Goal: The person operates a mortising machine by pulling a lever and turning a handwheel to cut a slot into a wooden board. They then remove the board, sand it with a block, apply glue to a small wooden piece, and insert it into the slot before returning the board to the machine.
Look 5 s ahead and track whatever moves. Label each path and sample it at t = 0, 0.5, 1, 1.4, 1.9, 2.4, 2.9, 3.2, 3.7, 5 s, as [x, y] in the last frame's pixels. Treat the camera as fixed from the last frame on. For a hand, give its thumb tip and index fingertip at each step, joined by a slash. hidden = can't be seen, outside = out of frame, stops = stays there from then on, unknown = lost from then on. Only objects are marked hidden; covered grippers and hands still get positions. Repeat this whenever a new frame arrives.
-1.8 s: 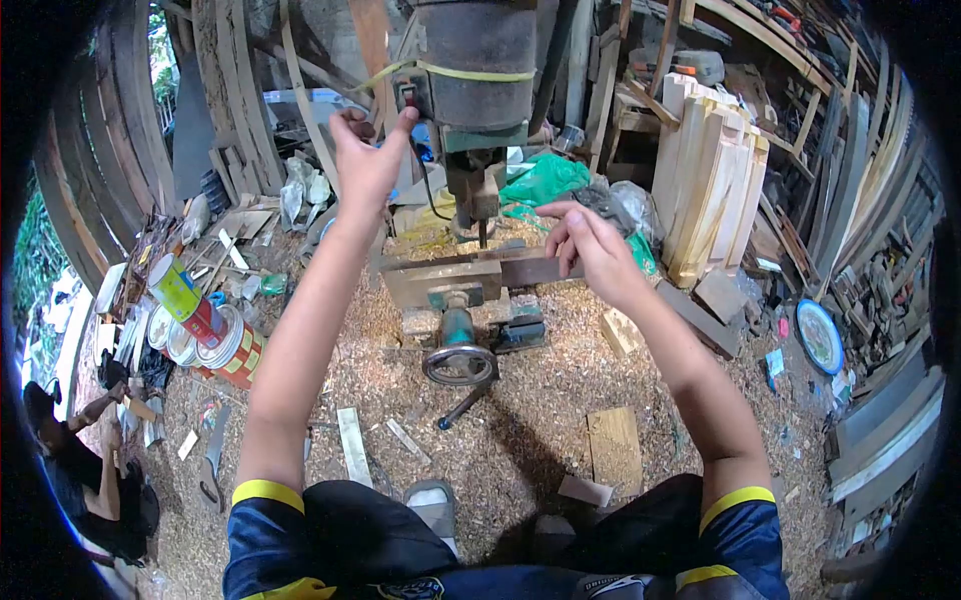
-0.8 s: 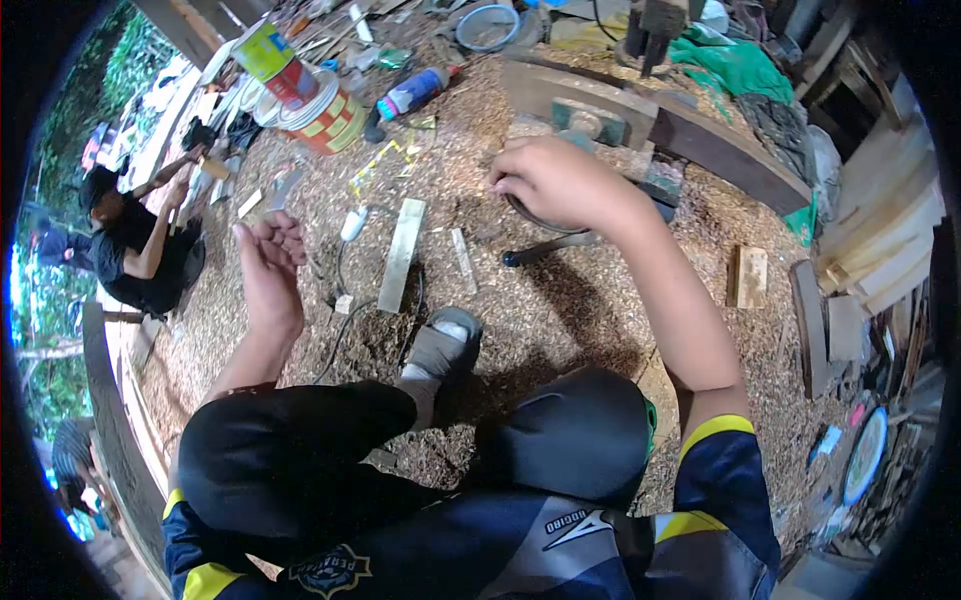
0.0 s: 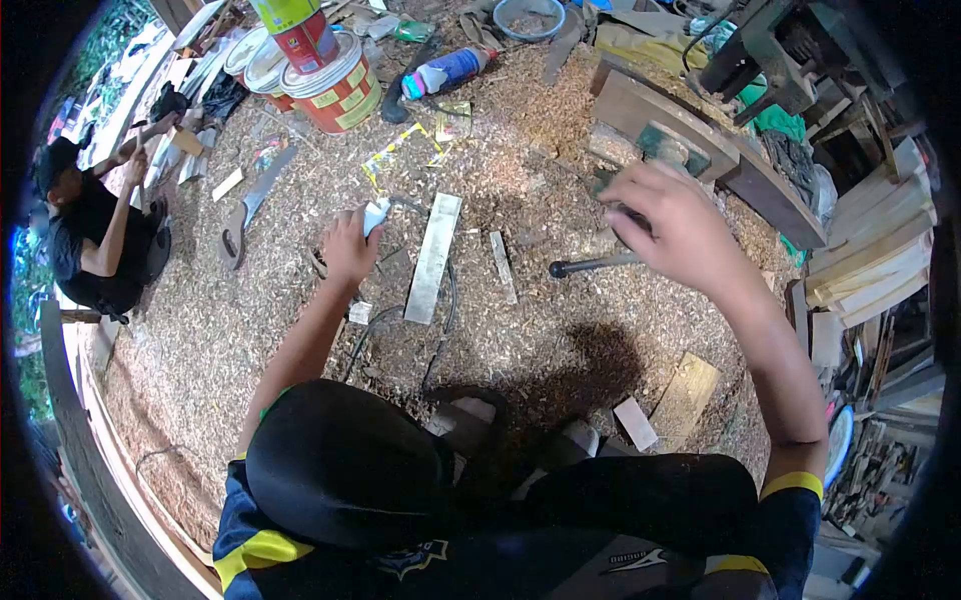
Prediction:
white extension socket: [371, 219] [383, 245] [385, 261] [398, 264] [389, 254] [396, 267] [384, 269] [387, 271] [390, 277] [411, 219]
white power plug with black cord: [383, 204] [393, 237] [405, 254] [419, 257] [470, 222] [431, 250] [407, 266] [410, 269] [415, 271] hidden
metal handwheel: [646, 217] [662, 231] stops
left hand: [376, 228]/[362, 208] [382, 258]/[373, 229] [394, 275]/[384, 243] [400, 276]/[396, 244] [385, 260]/[383, 228] [392, 283]/[389, 251] [385, 285]/[381, 252] [392, 287]/[389, 253] [399, 291]/[397, 259] [431, 219]/[431, 182]
right hand: [611, 218]/[609, 199] [434, 260]/[434, 226] [409, 270]/[410, 242] [418, 272]/[421, 248] [472, 235]/[480, 212] [436, 265]/[441, 239] [412, 286]/[414, 257] [410, 286]/[413, 260] [419, 287]/[422, 264] [623, 208]/[631, 190]

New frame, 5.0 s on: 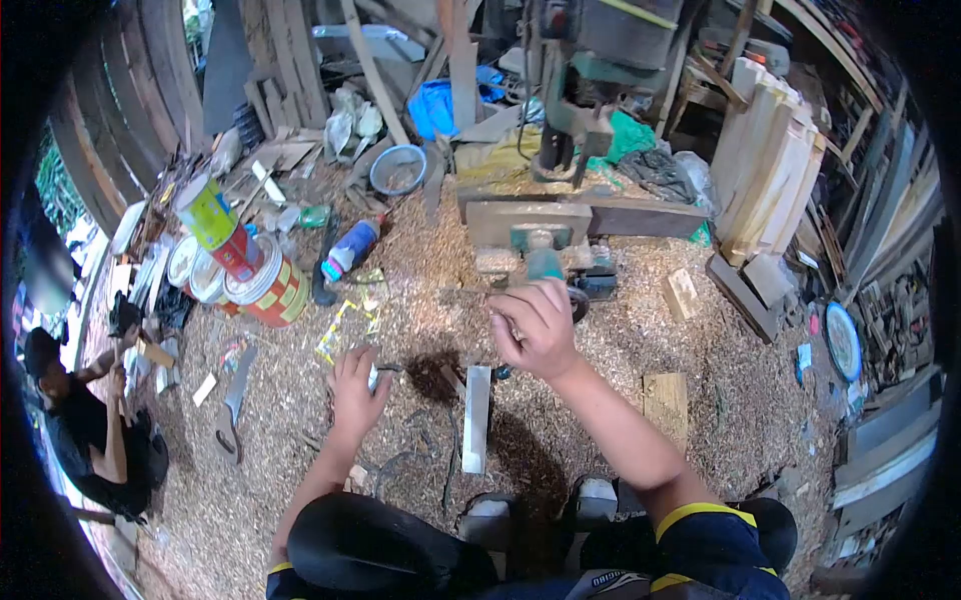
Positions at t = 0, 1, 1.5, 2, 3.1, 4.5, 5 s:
metal handwheel: [559, 306] [538, 307] [540, 307] [549, 294] [536, 310] [551, 311] [549, 314]
long green lever with black grip: [683, 57] [683, 57] [683, 57] [683, 57] outside [649, 222] [641, 226]
left hand: [386, 375]/[374, 347] [553, 13]/outside [517, 129]/[505, 130] [599, 269]/[581, 278] [583, 280]/[568, 286] [586, 268]/[572, 281] [587, 268]/[576, 280]
right hand: [503, 309]/[500, 296] [578, 282]/[571, 273] [606, 273]/[582, 269] [771, 105]/[743, 100] unknown

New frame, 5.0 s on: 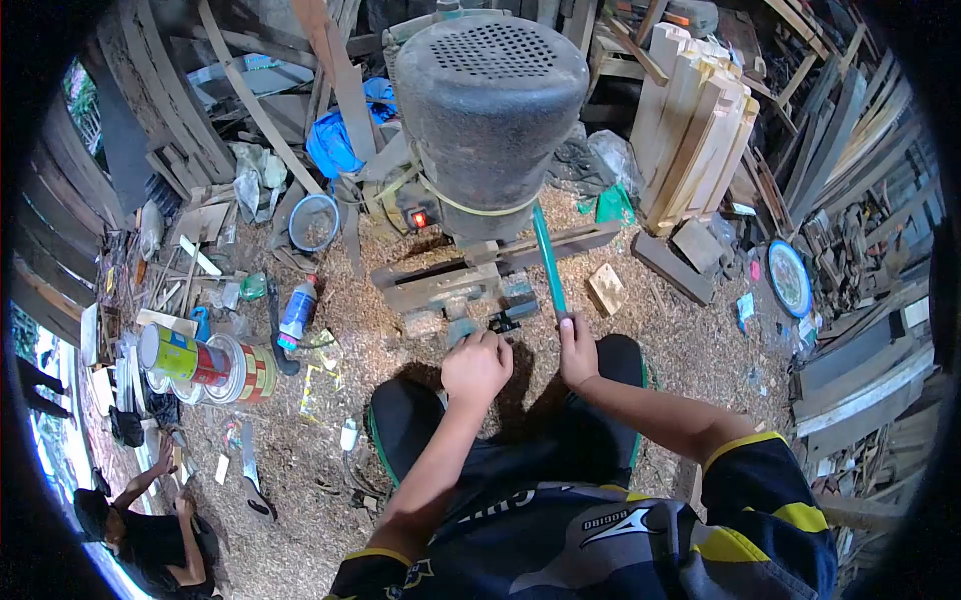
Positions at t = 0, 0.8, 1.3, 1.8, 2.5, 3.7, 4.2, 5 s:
long green lever with black grip: [550, 265] [529, 250] [522, 246] [518, 244] [518, 240] [626, 91] [560, 133] [560, 133]
left hand: [498, 341]/[490, 352] [502, 341]/[493, 352] [502, 342]/[493, 351] [504, 341]/[494, 352] [501, 345]/[489, 353] [483, 343]/[479, 344] [449, 315]/[459, 337] [446, 319]/[447, 330]
right hand: [563, 320]/[563, 323] [545, 313]/[554, 301] [538, 306]/[554, 291] [531, 296]/[549, 281] [533, 299]/[544, 289] [750, 24]/outside [579, 245]/[555, 246] [488, 353]/[465, 363]

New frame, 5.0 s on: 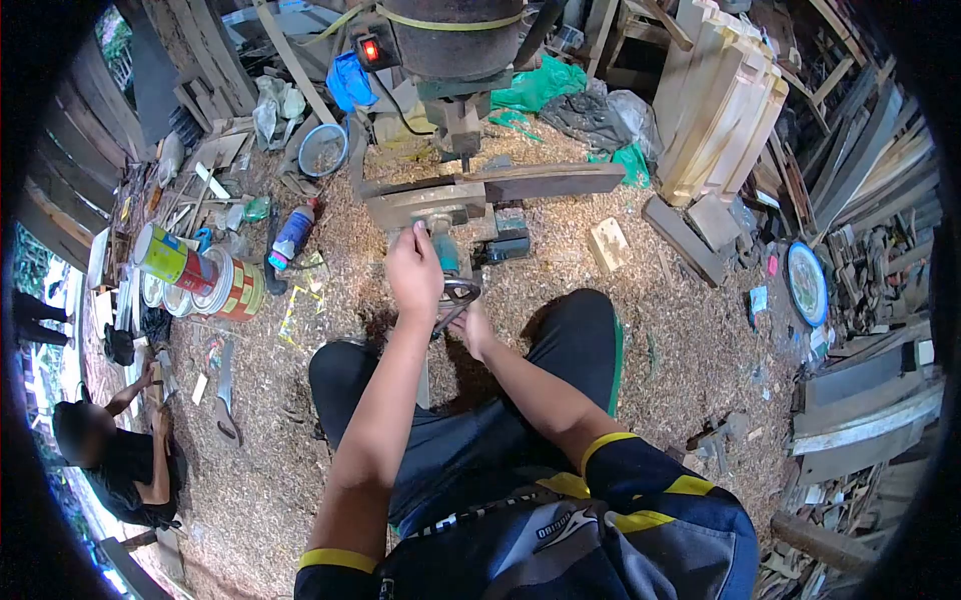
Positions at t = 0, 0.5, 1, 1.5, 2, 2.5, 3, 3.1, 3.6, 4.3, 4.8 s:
metal handwheel: [453, 291] [457, 290] [454, 287] [472, 289] [477, 294] [461, 289] [452, 290] [451, 292] [452, 296] [450, 304] [452, 307]
left hand: [420, 225]/[422, 241] [420, 224]/[421, 239] [419, 223]/[420, 239] [449, 222]/[450, 237] [457, 224]/[455, 237] [444, 222]/[443, 240] [433, 226]/[433, 238] [432, 226]/[431, 240] [431, 229]/[432, 242] [429, 229]/[428, 243] [420, 229]/[425, 243]
right hand: [473, 290]/[450, 300] [457, 286]/[445, 305] [441, 293]/[441, 299] [449, 279]/[425, 280] [432, 292]/[421, 293] [421, 301]/[417, 305] [423, 306]/[431, 315] [427, 309]/[433, 316] [426, 325]/[449, 320] [476, 310]/[482, 316] outside

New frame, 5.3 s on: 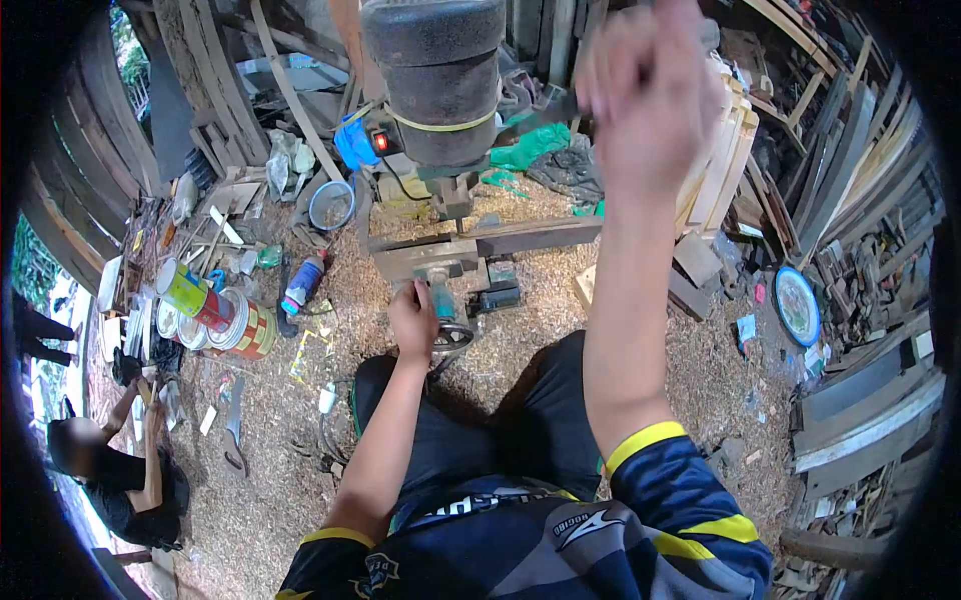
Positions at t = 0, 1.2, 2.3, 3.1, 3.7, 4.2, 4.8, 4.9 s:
metal handwheel: [447, 337] [429, 309] [440, 340] [436, 349] [436, 349] [434, 339] [441, 333] [444, 333]
long green lever with black grip: [553, 108] [539, 272] [524, 238] [536, 44] [529, 71] stops
left hand: [419, 279]/[423, 296] [428, 282]/[430, 295] [424, 281]/[426, 294] [373, 144]/[357, 169] [378, 246]/[380, 262] [406, 315]/[423, 321] [412, 309]/[411, 304] [420, 307]/[415, 301]
right hand: [688, 21]/[618, 90] [533, 305]/[537, 304] [530, 304]/[558, 288] outside [508, 264]/[496, 266] [440, 302]/[446, 308] [466, 312]/[459, 322] [472, 315]/[461, 324]

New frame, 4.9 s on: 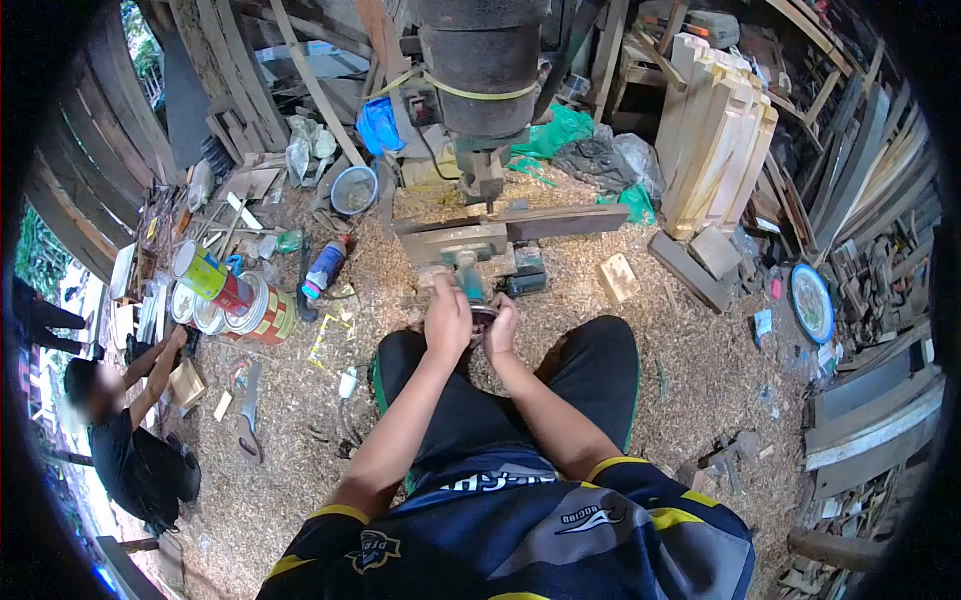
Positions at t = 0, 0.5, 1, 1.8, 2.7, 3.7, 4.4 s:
metal handwheel: [475, 315] [473, 317] [470, 318] [469, 324] [477, 288] [477, 296] [480, 297]
long dark wooden board: [530, 223] [530, 223] [530, 223] [530, 223] [527, 227] [562, 235] [573, 227]
left hand: [450, 289]/[444, 283] [436, 279]/[444, 262] [397, 310]/[425, 295] [405, 325]/[431, 316] [475, 263]/[477, 275] [477, 266]/[474, 271] [490, 271]/[480, 254]
right hand: [501, 298]/[490, 308] [488, 324]/[494, 307] [486, 344]/[501, 325] [484, 342]/[507, 308] [531, 227]/[534, 204] [568, 245]/[562, 216] [566, 232]/[557, 206]

